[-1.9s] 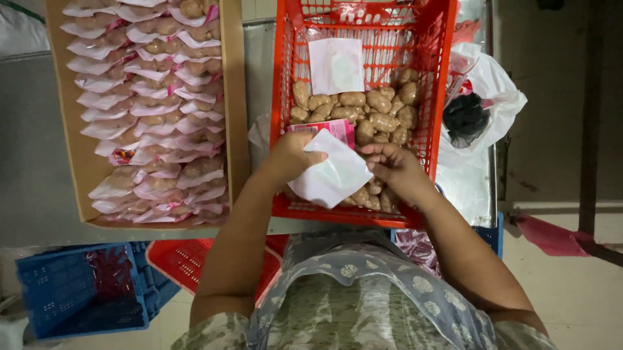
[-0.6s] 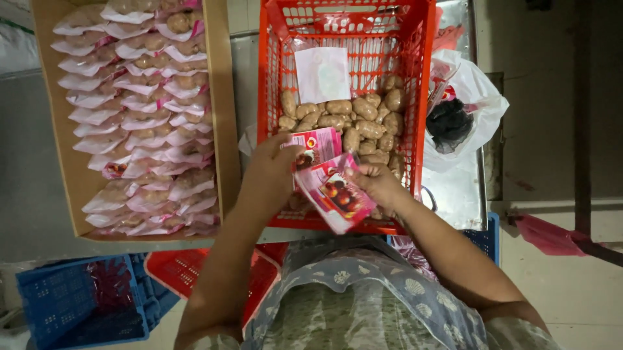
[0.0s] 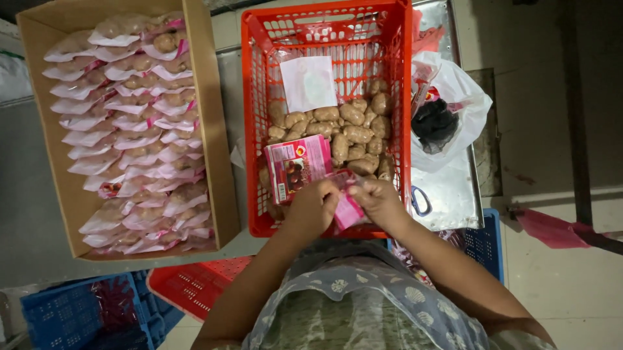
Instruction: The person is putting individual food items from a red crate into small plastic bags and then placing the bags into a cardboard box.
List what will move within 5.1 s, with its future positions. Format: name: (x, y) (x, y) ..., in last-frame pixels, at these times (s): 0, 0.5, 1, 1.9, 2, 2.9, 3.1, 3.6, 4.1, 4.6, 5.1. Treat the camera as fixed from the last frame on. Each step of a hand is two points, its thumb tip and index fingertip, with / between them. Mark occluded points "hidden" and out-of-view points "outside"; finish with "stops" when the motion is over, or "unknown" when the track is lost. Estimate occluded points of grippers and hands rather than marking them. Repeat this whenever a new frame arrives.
pink and white printed plastic bag: (346, 201) (373, 190) (443, 195) (424, 169) (413, 163) (358, 148) (351, 154) (349, 157) (349, 153) (346, 161) (347, 160)
bunch of small brown sausages: hidden hidden hidden (341, 149) (342, 156) (346, 190) (342, 204) (340, 180) (337, 170) (343, 163) (348, 162)
left hand: (340, 195)/(340, 197) (373, 190)/(376, 185) (349, 158)/(338, 142) (345, 164)/(353, 109) (347, 176)/(361, 110) (354, 186)/(354, 176) (350, 170)/(355, 178) (344, 191)/(341, 166) (324, 171)/(324, 152) (328, 162)/(323, 160) (332, 170)/(331, 143)
right hand: (346, 185)/(355, 201) (385, 183)/(384, 160) (479, 180)/(476, 168) (447, 156)/(446, 138) (434, 143)/(431, 127) (361, 138)/(352, 139) (349, 157)/(342, 152) (348, 163)/(342, 156) (325, 193)/(323, 167) (343, 180)/(344, 160) (338, 176)/(337, 158)

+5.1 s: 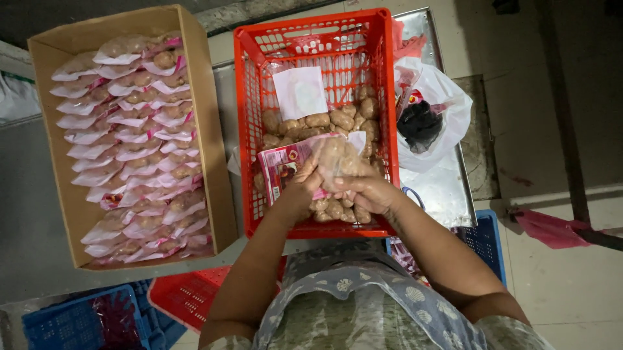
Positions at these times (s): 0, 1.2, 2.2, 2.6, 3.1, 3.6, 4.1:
pink and white printed plastic bag: (337, 160) (341, 158) (346, 146) (345, 142) (337, 141) (333, 145) (324, 147)
bunch of small brown sausages: (338, 162) (346, 159) (348, 148) (346, 144) (346, 142) (336, 145) (325, 148)
left hand: (322, 170)/(321, 145) (316, 166)/(335, 159) (327, 161)/(333, 146) (318, 166)/(322, 157) (330, 158)/(308, 128) (320, 142)/(326, 139) (308, 136)/(307, 129)
right hand: (328, 175)/(327, 159) (347, 182)/(338, 165) (352, 166)/(338, 154) (351, 165)/(339, 149) (331, 172)/(332, 153) (330, 182)/(328, 150) (306, 182)/(324, 129)

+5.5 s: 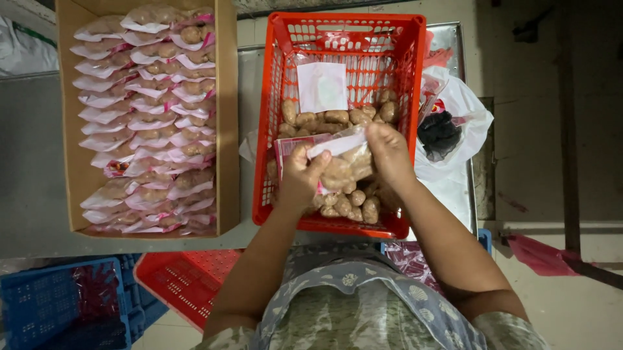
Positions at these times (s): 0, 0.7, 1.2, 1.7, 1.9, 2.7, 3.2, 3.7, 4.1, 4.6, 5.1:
pink and white printed plastic bag: (343, 158) (351, 139) (339, 151) (345, 148) (343, 146) (341, 154) (277, 157) (91, 184) (53, 204) (135, 176) (254, 177)
bunch of small brown sausages: (346, 167) (360, 145) (351, 156) (355, 154) (353, 153) (345, 159) (283, 162) (101, 185) (65, 204) (144, 176) (261, 174)
left hand: (330, 154)/(324, 153) (307, 128)/(300, 121) (325, 130)/(325, 120) (325, 158)/(319, 142) (327, 173)/(321, 168) (331, 134)/(327, 134) (261, 128)/(262, 130) (59, 173)/(70, 177) (16, 200)/(29, 200) (139, 175)/(134, 171) (160, 177)/(163, 167)
right hand: (369, 126)/(359, 132) (378, 124)/(358, 129) (365, 138)/(347, 137) (373, 131)/(346, 138) (368, 127)/(340, 135) (331, 153)/(344, 140) (335, 129)/(317, 131) (345, 131)/(346, 130) (309, 123)/(307, 120) (252, 150)/(248, 137) (264, 153)/(252, 159)

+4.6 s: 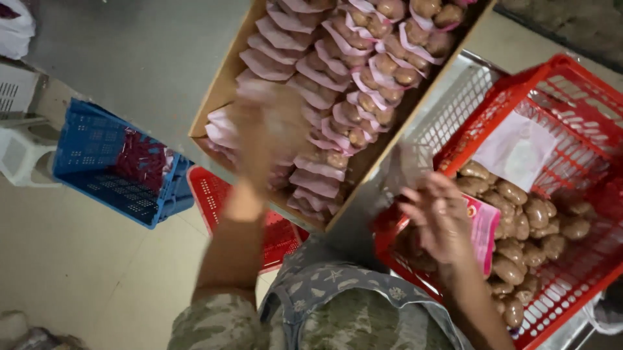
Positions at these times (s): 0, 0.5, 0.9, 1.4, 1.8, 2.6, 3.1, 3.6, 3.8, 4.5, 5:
pink and white printed plastic bag: (273, 117) (394, 200) (410, 224) (412, 217) (409, 222) (406, 226) (404, 224) (405, 222) (405, 222) (404, 221) (397, 195)
bunch of small brown sausages: (280, 121) (405, 202) (418, 225) (420, 218) (418, 223) (415, 228) (412, 225) (413, 223) (413, 222) (412, 222) (409, 202)
left hand: (278, 118)/(274, 110) (294, 131)/(299, 119) (267, 95)/(267, 91) (261, 73)/(260, 75) (263, 94)/(262, 92) (261, 85)/(262, 81) (272, 83)/(260, 91) (266, 88)/(263, 92) (253, 94)/(251, 95) (230, 114)/(244, 92) (280, 119)/(284, 110)
right hand: (444, 201)/(436, 175) (424, 187)/(404, 181) (441, 212)/(422, 196) (445, 207)/(425, 193) (442, 212)/(423, 198) (438, 213)/(425, 198) (435, 210)/(422, 194) (435, 209)/(423, 191) (435, 208)/(423, 192) (434, 209)/(423, 192) (430, 197)/(416, 189)

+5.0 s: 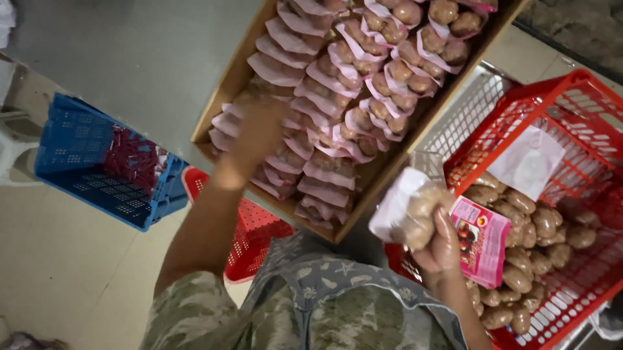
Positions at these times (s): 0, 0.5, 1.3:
pink and white printed plastic bag: (409, 207) (368, 212) (323, 213)
bunch of small brown sausages: (421, 214) (374, 217) (323, 211)
left hand: (287, 127)/(290, 116) (366, 213)/(352, 211) (324, 239)/(324, 235)
right hand: (443, 210)/(428, 201) (382, 210)/(384, 200) (515, 250)/(513, 242)

